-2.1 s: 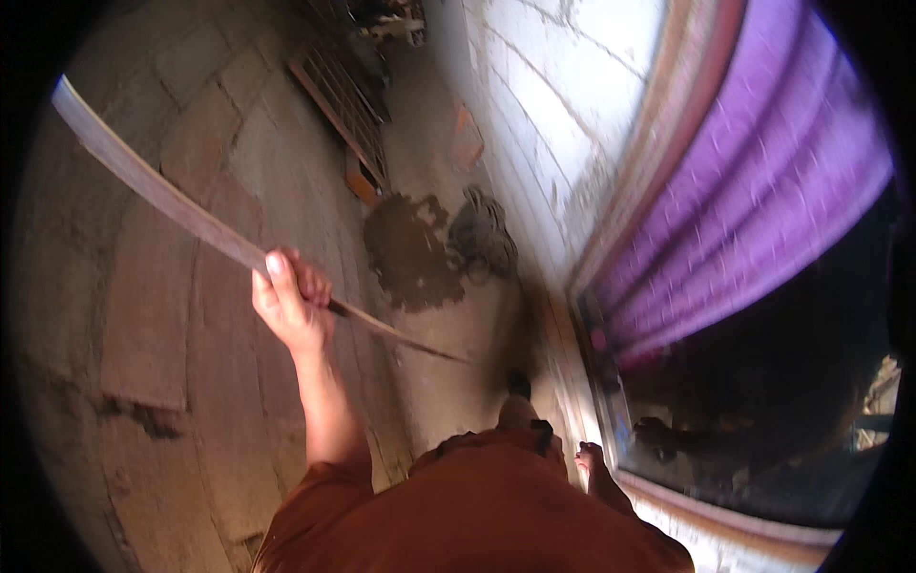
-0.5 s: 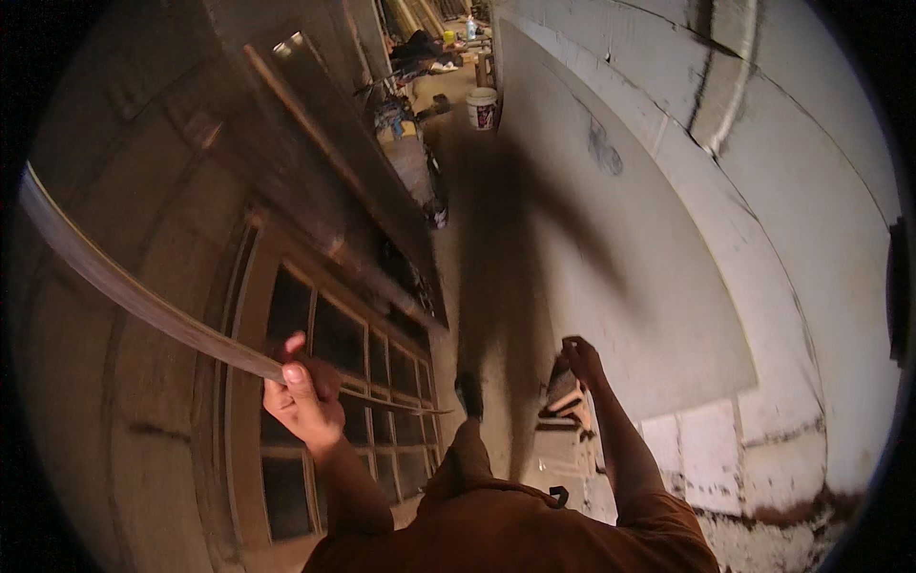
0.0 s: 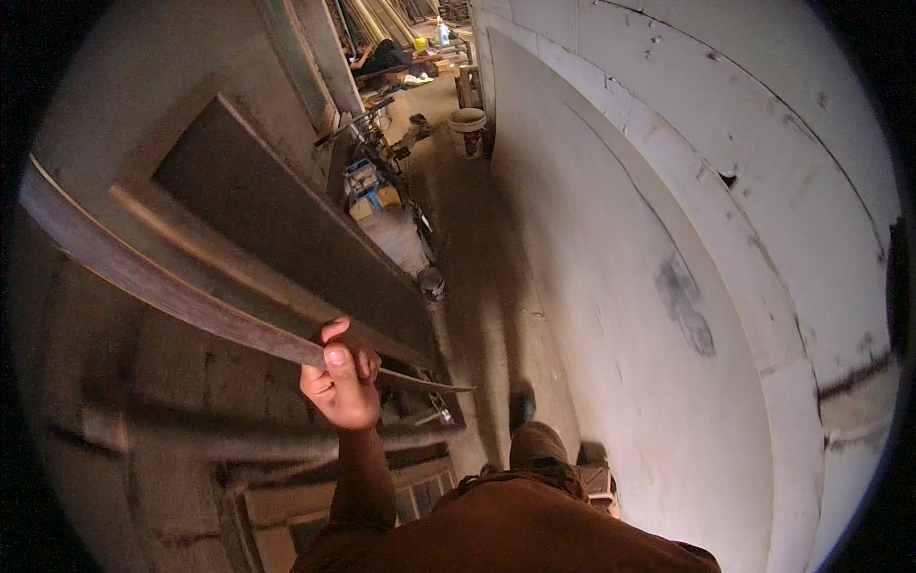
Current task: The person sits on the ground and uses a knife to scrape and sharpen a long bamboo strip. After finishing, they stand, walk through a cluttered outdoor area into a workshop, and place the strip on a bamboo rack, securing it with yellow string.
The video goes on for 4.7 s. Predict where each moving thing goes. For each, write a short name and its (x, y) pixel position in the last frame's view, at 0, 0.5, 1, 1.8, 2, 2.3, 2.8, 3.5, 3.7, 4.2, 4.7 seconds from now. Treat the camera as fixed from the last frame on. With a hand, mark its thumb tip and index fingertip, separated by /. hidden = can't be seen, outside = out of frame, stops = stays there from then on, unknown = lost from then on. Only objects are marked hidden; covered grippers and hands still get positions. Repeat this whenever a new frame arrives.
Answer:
long bamboo strip: (341, 361) (399, 87) (392, 36) (389, 19) (386, 20) (389, 13) (408, 7) (437, 4) (449, 4) outside outside
left hand: (331, 351)/(338, 320) (398, 76)/(403, 77) (395, 31)/(395, 34) (388, 16)/(387, 19) (387, 17)/(388, 18) (391, 11)/(392, 12) (406, 5)/(407, 6) outside outside outside outside
right hand: (594, 490)/(592, 496) (571, 239)/(574, 240) (539, 212)/(540, 217) (457, 83)/(456, 87) (450, 83)/(451, 85) (453, 107)/(453, 109) (451, 67)/(454, 70) (442, 16)/(445, 17) (453, 15)/(454, 17) (483, 8)/(484, 9) (526, 16)/(527, 18)

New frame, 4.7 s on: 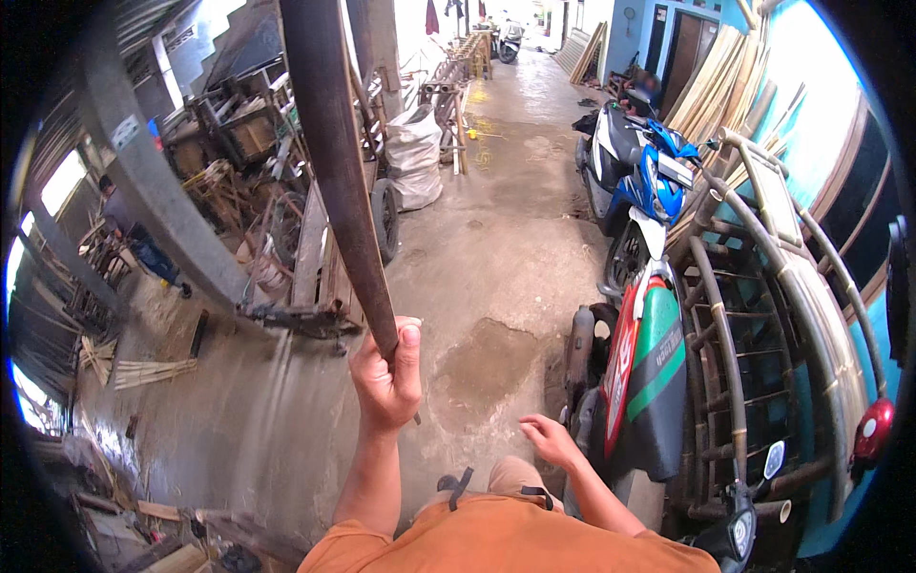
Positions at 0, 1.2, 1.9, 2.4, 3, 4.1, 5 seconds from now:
long bamboo strip: (386, 344) (515, 95) (510, 72) (497, 39) (503, 35) (498, 41) (499, 53)
left hand: (412, 332)/(415, 332) (513, 84)/(510, 84) (500, 62)/(488, 67) (486, 33)/(489, 35) (493, 28)/(496, 30) (492, 35)/(494, 38) (499, 51)/(500, 53)
right hand: (526, 428)/(524, 422) (503, 114)/(500, 119) (510, 67)/(508, 70) (525, 73)/(522, 77) (559, 103)/(560, 106) (536, 74)/(537, 76) (509, 25)/(501, 25)

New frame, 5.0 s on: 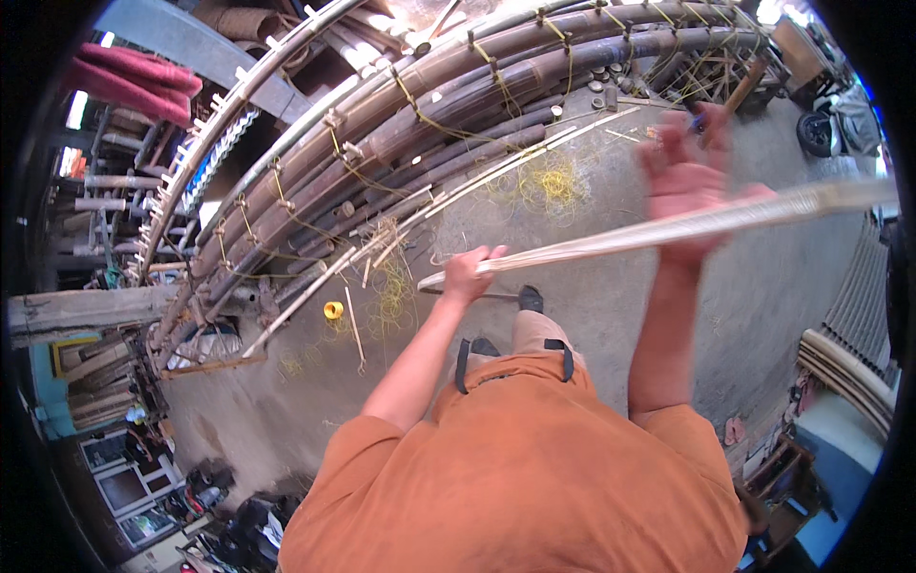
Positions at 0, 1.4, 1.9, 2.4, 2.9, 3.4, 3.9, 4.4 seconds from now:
long bamboo strip: (465, 272) (455, 316) (354, 267) (548, 288) (425, 370) (380, 351) (463, 250) (496, 304)
left hand: (501, 251)/(488, 264) (487, 305)/(474, 315) (385, 219)/(388, 260) (374, 314)/(365, 317) (230, 417)/(242, 404) (195, 391)/(211, 389) (491, 224)/(486, 226) (544, 298)/(532, 296)
right hand: (759, 209)/(707, 123) (741, 247)/(750, 240) (433, 282)/(454, 242) (682, 224)/(652, 243) (544, 310)/(529, 324) (567, 328)/(565, 327) (737, 96)/(676, 43) (695, 187)/(693, 186)

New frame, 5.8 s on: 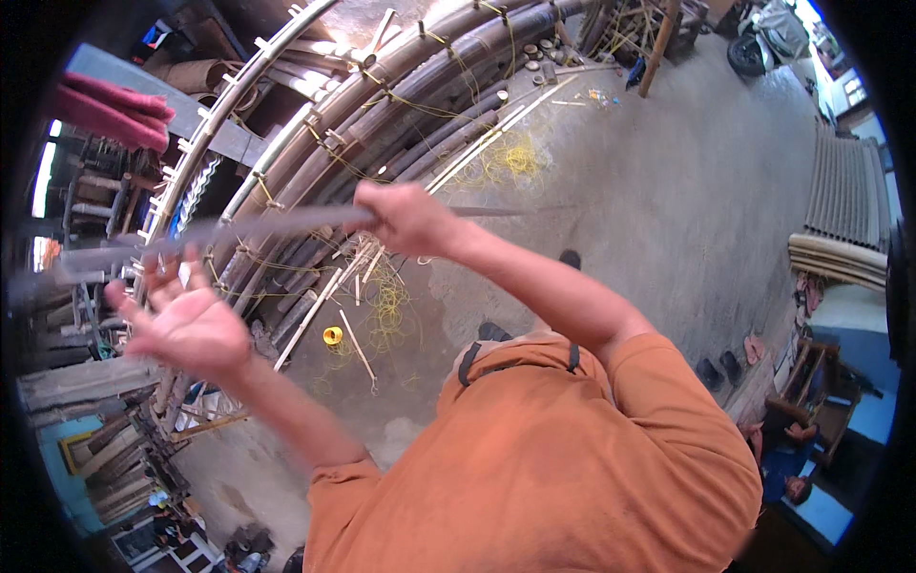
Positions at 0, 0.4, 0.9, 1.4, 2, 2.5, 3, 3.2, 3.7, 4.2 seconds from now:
long bamboo strip: (379, 216) (531, 187) (419, 342) (393, 341) (447, 237) (452, 56) (462, 63) (473, 75) (540, 32) (540, 32)
left hand: (135, 340)/(135, 275) (371, 373)/(394, 373) (258, 458)/(272, 448) (239, 425)/(251, 422) (139, 442)/(155, 429) (240, 230)/(252, 215) (313, 129)/(307, 150) (331, 106)/(309, 126) outside outside
right hand: (363, 220)/(371, 210) (589, 66)/(571, 94) (493, 275)/(498, 283) (581, 250)/(574, 256) (523, 175)/(523, 146) outside (513, 5)/(517, 1) outside outside outside

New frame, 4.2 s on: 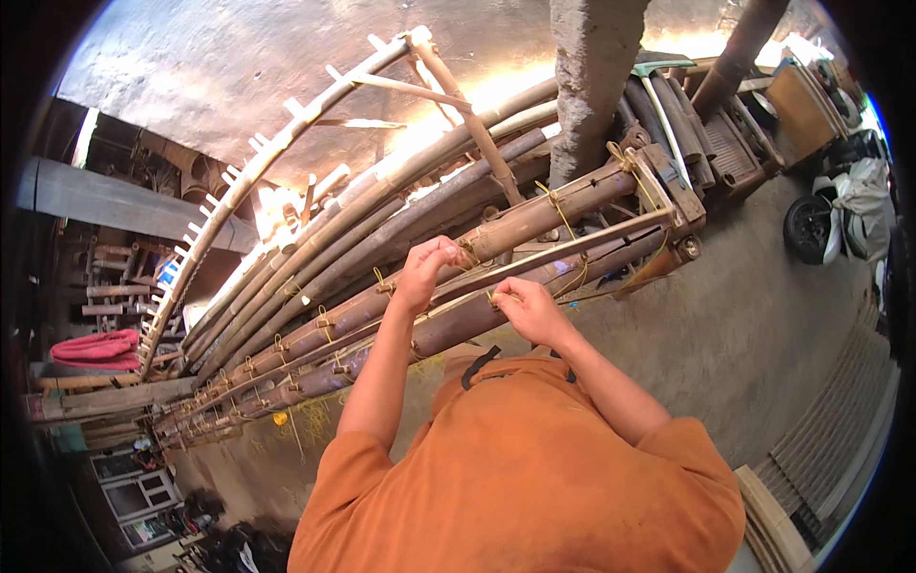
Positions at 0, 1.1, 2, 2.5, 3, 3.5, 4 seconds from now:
long bamboo strip: (422, 304) (422, 304) (411, 310) (403, 298) (407, 305) (401, 310) (449, 297)
yellow string: (479, 275) (555, 290) (501, 282) (468, 268) (476, 260) stops
left hand: (449, 251)/(458, 255) (373, 312)/(379, 288) (449, 334)/(446, 311) (462, 278)/(461, 271) (486, 274)/(480, 263) (480, 269)/(480, 267) (474, 262)/(479, 264)
right hand: (497, 296)/(498, 299) (764, 294)/(757, 252) (529, 288)/(537, 277) (477, 275)/(483, 272) (473, 245)/(474, 245) (482, 257)/(482, 257) (487, 254)/(489, 257)

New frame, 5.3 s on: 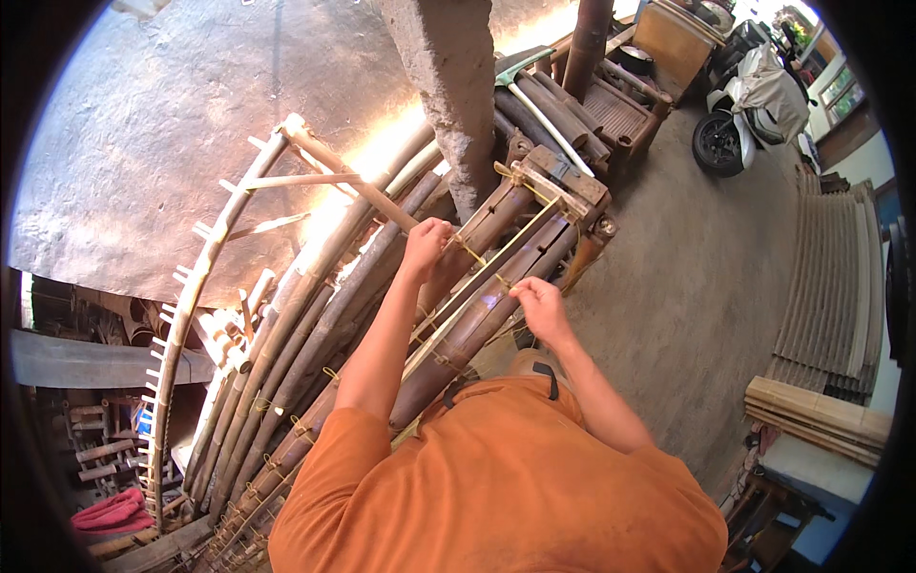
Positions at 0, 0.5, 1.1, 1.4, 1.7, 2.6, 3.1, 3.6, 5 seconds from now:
yellow string: (484, 264) (499, 270) (606, 279) (746, 359) (725, 385) (718, 515) (705, 558) (649, 544) (498, 280)
left hand: (449, 225)/(451, 235) (484, 287)/(494, 261) (579, 344)/(591, 289) (666, 337)/(666, 268) (673, 384)/(663, 354) (632, 484)/(611, 443) (548, 536)/(531, 509) outside/(350, 569) (472, 285)/(462, 273)
right hand: (519, 288)/(515, 293) (507, 256)/(507, 262) (575, 209)/(536, 218) (832, 320)/(842, 321) (859, 333)/(867, 332) unknown

